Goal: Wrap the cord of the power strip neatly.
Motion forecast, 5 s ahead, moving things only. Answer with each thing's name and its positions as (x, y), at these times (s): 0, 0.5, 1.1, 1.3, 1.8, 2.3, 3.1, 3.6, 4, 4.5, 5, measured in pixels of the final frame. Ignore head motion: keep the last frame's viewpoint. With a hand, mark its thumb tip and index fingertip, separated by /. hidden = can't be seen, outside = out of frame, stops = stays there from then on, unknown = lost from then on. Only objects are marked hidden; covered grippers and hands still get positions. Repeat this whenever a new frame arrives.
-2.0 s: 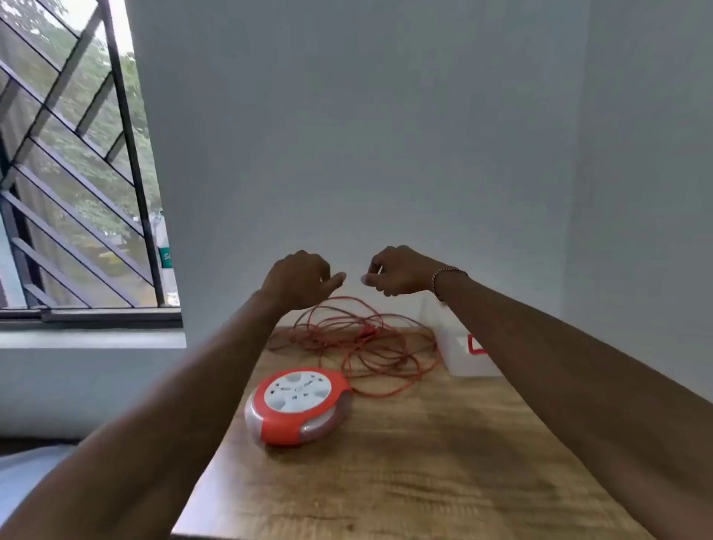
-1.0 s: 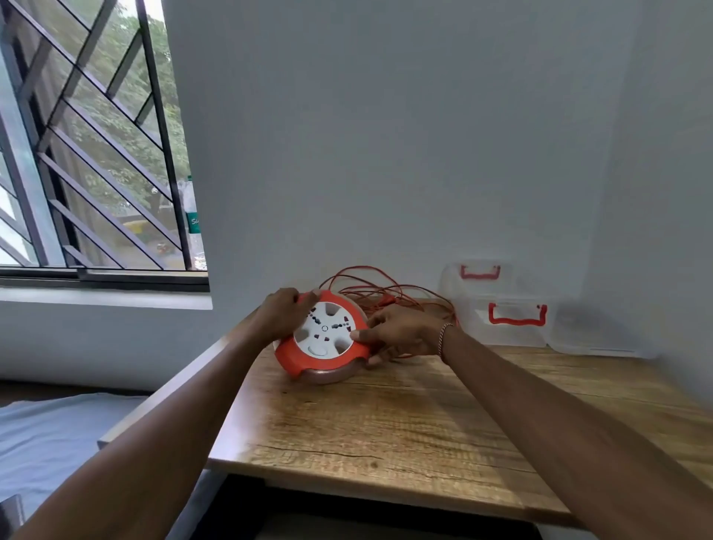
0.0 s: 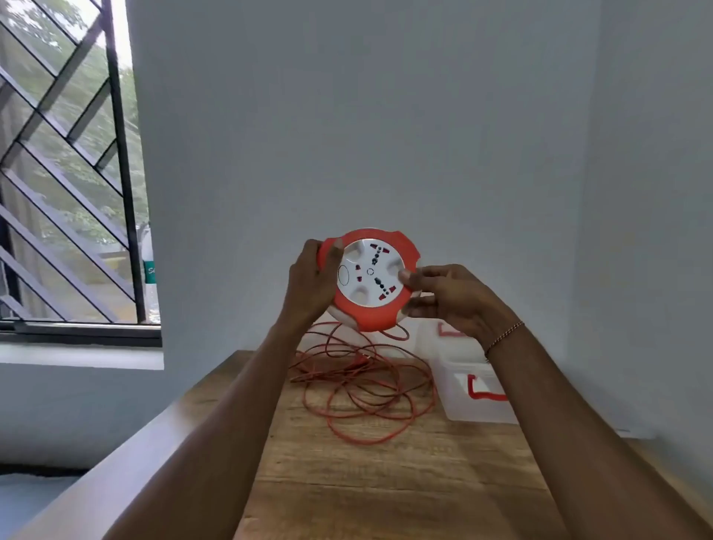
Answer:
orange and white extension reel with cord: (370, 277) (375, 264) (380, 272) (381, 273) (380, 272) (380, 272) (375, 264) (381, 267) stops
left hand: (338, 240)/(336, 251) (336, 244)/(339, 256) (347, 245)/(351, 255) (346, 245)/(350, 255) (345, 245)/(349, 255) (345, 243)/(350, 252) (341, 235)/(347, 248) (348, 239)/(351, 252) stops
right hand: (400, 275)/(399, 281) (403, 266)/(413, 261) (399, 298)/(369, 274) (391, 294)/(367, 266) (380, 264)/(387, 244) (386, 302)/(369, 271) (385, 289)/(374, 267) (380, 286)/(374, 246) (379, 262)/(391, 243) (395, 296)/(371, 266) (384, 263)/(395, 243)

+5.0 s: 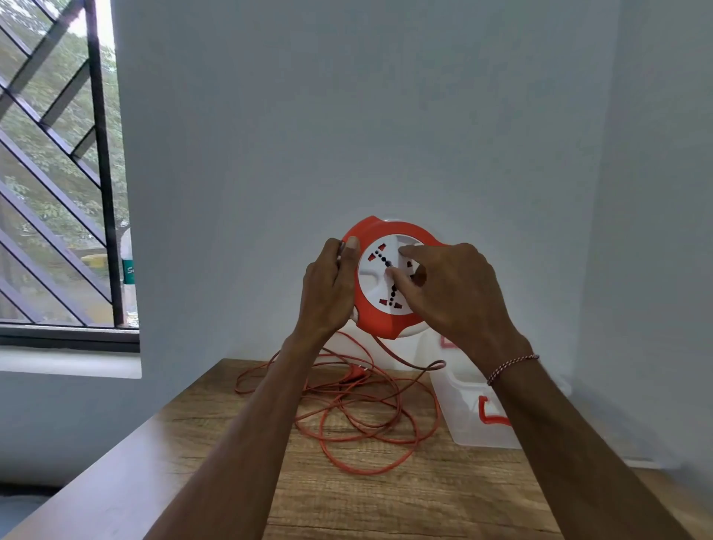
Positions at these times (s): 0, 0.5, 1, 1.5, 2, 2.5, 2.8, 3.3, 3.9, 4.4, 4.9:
right hand: (391, 270)/(403, 248) (398, 308)/(378, 271) (394, 277)/(394, 254) (394, 303)/(379, 256) (405, 284)/(389, 260) (378, 279)/(395, 240) (404, 288)/(390, 266) (388, 295)/(383, 248) (395, 317)/(370, 278) (373, 277)/(398, 239) (392, 317)/(368, 276)

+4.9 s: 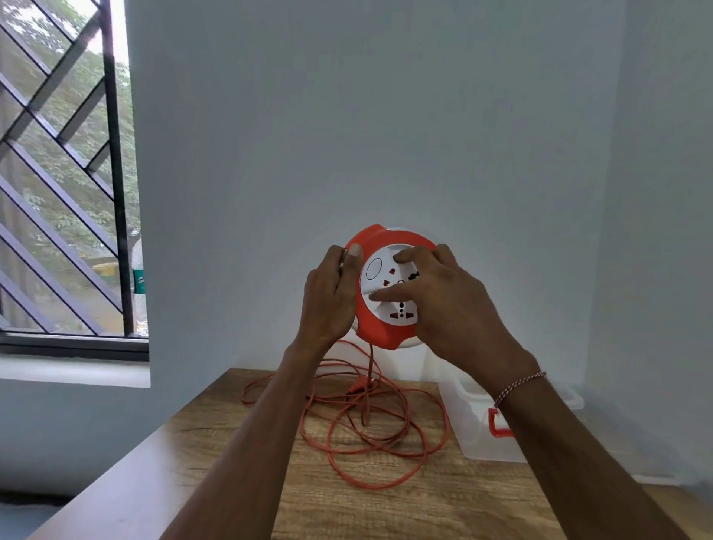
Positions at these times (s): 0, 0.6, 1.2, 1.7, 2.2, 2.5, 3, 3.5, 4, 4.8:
right hand: (400, 328)/(375, 287) (390, 284)/(403, 254) (392, 310)/(385, 262) (411, 304)/(393, 279) (387, 303)/(390, 255) (389, 285)/(399, 254) (396, 335)/(376, 287) (380, 291)/(400, 249) (393, 324)/(378, 287) (384, 283)/(401, 253)

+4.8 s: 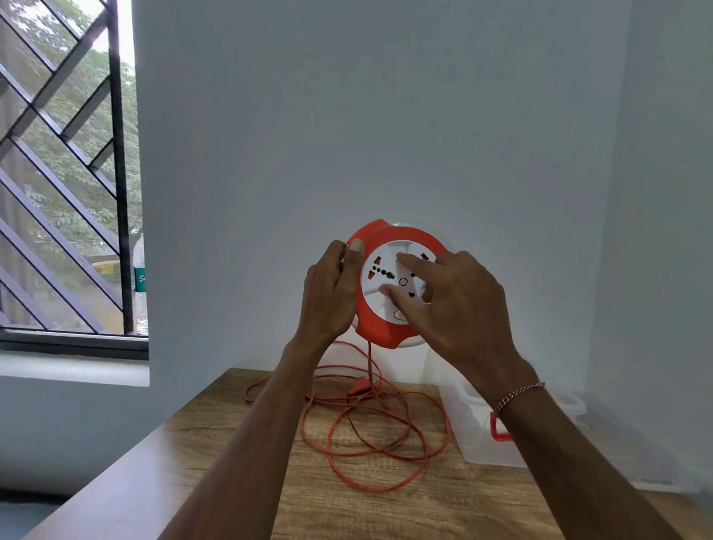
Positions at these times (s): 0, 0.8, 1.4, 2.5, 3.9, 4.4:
right hand: (388, 285)/(406, 256) (391, 306)/(396, 258) (406, 333)/(382, 292) (407, 329)/(380, 290) (386, 296)/(407, 252) (405, 332)/(384, 289)

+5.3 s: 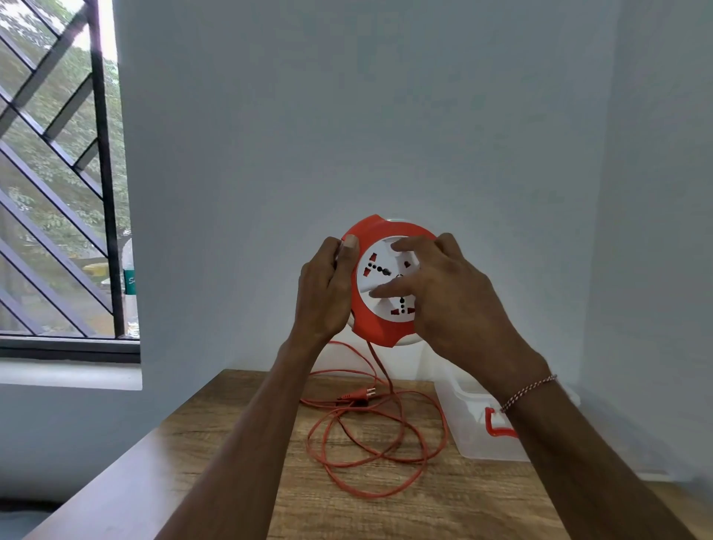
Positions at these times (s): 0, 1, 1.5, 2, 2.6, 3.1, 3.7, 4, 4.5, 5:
right hand: (399, 320)/(379, 286) (397, 322)/(374, 283) (374, 290)/(398, 245) (398, 333)/(375, 289) (380, 284)/(393, 251) (392, 324)/(375, 274) (402, 307)/(387, 281) (393, 327)/(376, 280) (374, 291)/(394, 246) (399, 337)/(379, 294)

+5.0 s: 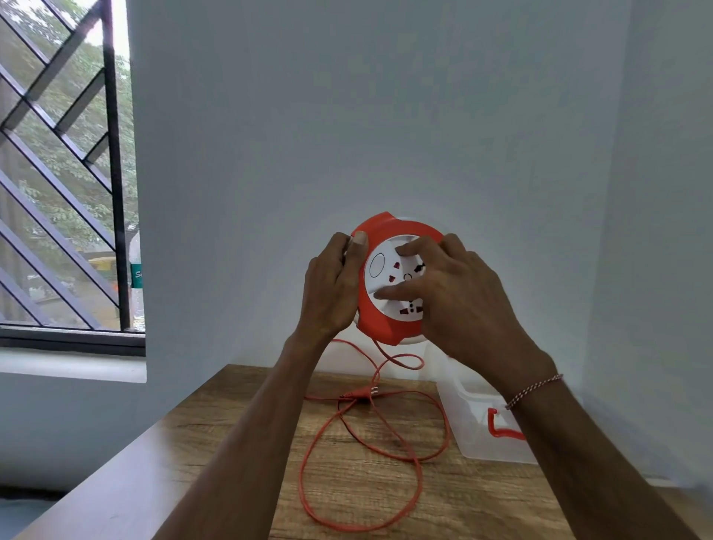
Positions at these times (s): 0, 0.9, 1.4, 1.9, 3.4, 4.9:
right hand: (404, 335)/(386, 292) (408, 315)/(390, 286) (393, 300)/(396, 250) (392, 278)/(410, 251) (399, 321)/(381, 276) (401, 324)/(385, 274)

